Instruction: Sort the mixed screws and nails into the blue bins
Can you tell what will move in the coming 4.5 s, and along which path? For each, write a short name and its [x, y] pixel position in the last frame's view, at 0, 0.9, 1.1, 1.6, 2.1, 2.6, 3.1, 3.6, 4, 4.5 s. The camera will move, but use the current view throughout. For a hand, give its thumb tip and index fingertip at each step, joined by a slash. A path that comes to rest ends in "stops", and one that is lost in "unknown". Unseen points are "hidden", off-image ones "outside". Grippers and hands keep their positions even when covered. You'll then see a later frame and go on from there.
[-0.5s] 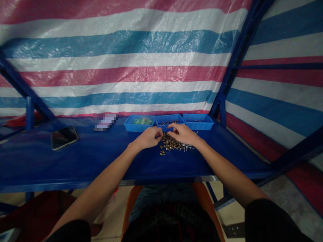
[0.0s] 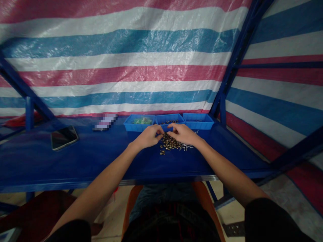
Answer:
brass screw: hidden [166, 129] [166, 129] [166, 128] [166, 128] [176, 120] hidden hidden hidden hidden
left hand: [161, 135]/[163, 136] [165, 131]/[167, 130] [165, 130]/[166, 128] [165, 132]/[165, 129] [164, 129]/[165, 132] [158, 132]/[162, 132] [156, 133]/[163, 132] [157, 135]/[166, 133] [161, 131]/[165, 129] [162, 131]/[164, 129]
right hand: [168, 133]/[167, 129] [168, 132]/[166, 130] [168, 131]/[166, 130] [168, 128]/[167, 132] [169, 128]/[167, 129] [178, 119]/[178, 118] [183, 137]/[180, 139] [181, 137]/[177, 138] [173, 134]/[170, 135] [169, 137]/[166, 139]

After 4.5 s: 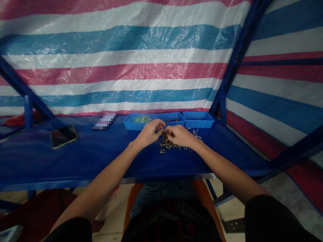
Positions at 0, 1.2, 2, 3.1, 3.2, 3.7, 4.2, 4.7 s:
silver nail: [165, 129] [165, 128] [165, 129] [167, 126] [166, 125] [192, 108] hidden hidden
left hand: [162, 130]/[165, 127] [162, 127]/[163, 126] [162, 128]/[163, 128] [165, 128]/[165, 131] [165, 128]/[165, 131] [141, 89]/[143, 91] [136, 82]/[136, 85] [135, 82]/[136, 87]
right hand: [170, 136]/[167, 137] [167, 133]/[164, 132] [168, 133]/[165, 134] [169, 125]/[167, 124] [169, 125]/[167, 124] [190, 111]/[192, 108] outside/[96, 236] [112, 183]/[116, 183]

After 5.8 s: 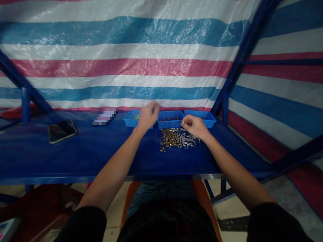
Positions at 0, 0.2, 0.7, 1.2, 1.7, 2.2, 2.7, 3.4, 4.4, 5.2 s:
silver nail: [182, 123] [180, 121] [174, 122] [173, 124] [172, 124] [176, 119] [210, 107] hidden hidden hidden
left hand: [159, 106]/[160, 108] [177, 122]/[179, 119] [172, 122]/[171, 125] [170, 125]/[168, 130] [169, 124]/[168, 128] [170, 125]/[169, 129] [166, 135]/[167, 136] [169, 124]/[168, 126] [171, 122]/[172, 122] [168, 129]/[170, 129]
right hand: [181, 125]/[182, 125] [181, 122]/[180, 121] [178, 122]/[176, 124] [175, 125]/[175, 126] [176, 124]/[177, 129] [182, 117]/[182, 123] [210, 107]/[207, 112] [168, 129]/[168, 130] [174, 124]/[171, 125] [185, 113]/[184, 116]

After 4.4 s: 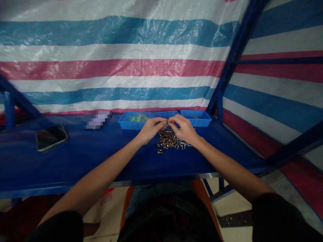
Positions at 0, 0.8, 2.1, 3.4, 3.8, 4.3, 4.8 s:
silver nail: hidden hidden [167, 128] [192, 104] hidden hidden hidden
left hand: [167, 123]/[169, 123] [165, 130]/[167, 130] [165, 130]/[166, 131] [164, 128]/[163, 133] [166, 131]/[167, 135] [165, 132]/[167, 134] [167, 133]/[167, 131]
right hand: [170, 125]/[168, 126] [181, 113]/[180, 116] [172, 128]/[170, 131] [196, 106]/[195, 108] [171, 128]/[171, 130] [171, 134]/[171, 137] [171, 126]/[171, 129]

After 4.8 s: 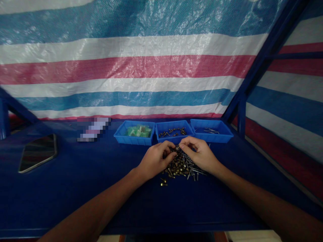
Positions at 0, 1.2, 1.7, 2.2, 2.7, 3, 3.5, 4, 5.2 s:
brass screw: [177, 147] [176, 148] [175, 149] [177, 149] [176, 148] [202, 121] hidden hidden hidden
left hand: [175, 154]/[175, 150] [173, 150]/[175, 154] [175, 152]/[175, 156] [177, 153]/[176, 158] [176, 152]/[177, 150] [171, 155]/[175, 155] [173, 149]/[174, 151] [177, 150]/[175, 142] [176, 154]/[178, 155]
right hand: [180, 146]/[180, 148] [179, 149]/[177, 149] [179, 150]/[176, 150] [180, 150]/[179, 152] [183, 149]/[181, 151] [204, 128]/[202, 124] [178, 152]/[174, 150] [177, 152]/[177, 155] [202, 125]/[199, 123]

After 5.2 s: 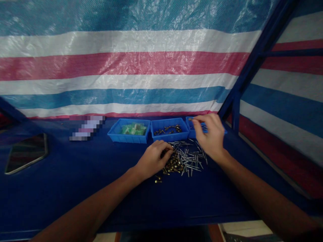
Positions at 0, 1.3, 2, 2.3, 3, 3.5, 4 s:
silver nail: hidden [170, 148] [197, 118] hidden hidden hidden hidden
left hand: [170, 152]/[172, 153] [168, 148]/[167, 152] [163, 148]/[166, 149] [164, 150]/[167, 150] [166, 151]/[168, 153] [166, 152]/[167, 152] [167, 152]/[165, 157]
right hand: [195, 122]/[192, 120] [174, 146]/[174, 152] [204, 120]/[205, 113] [179, 146]/[177, 148] [185, 157]/[189, 159] [178, 154]/[179, 158] [177, 153]/[177, 159]

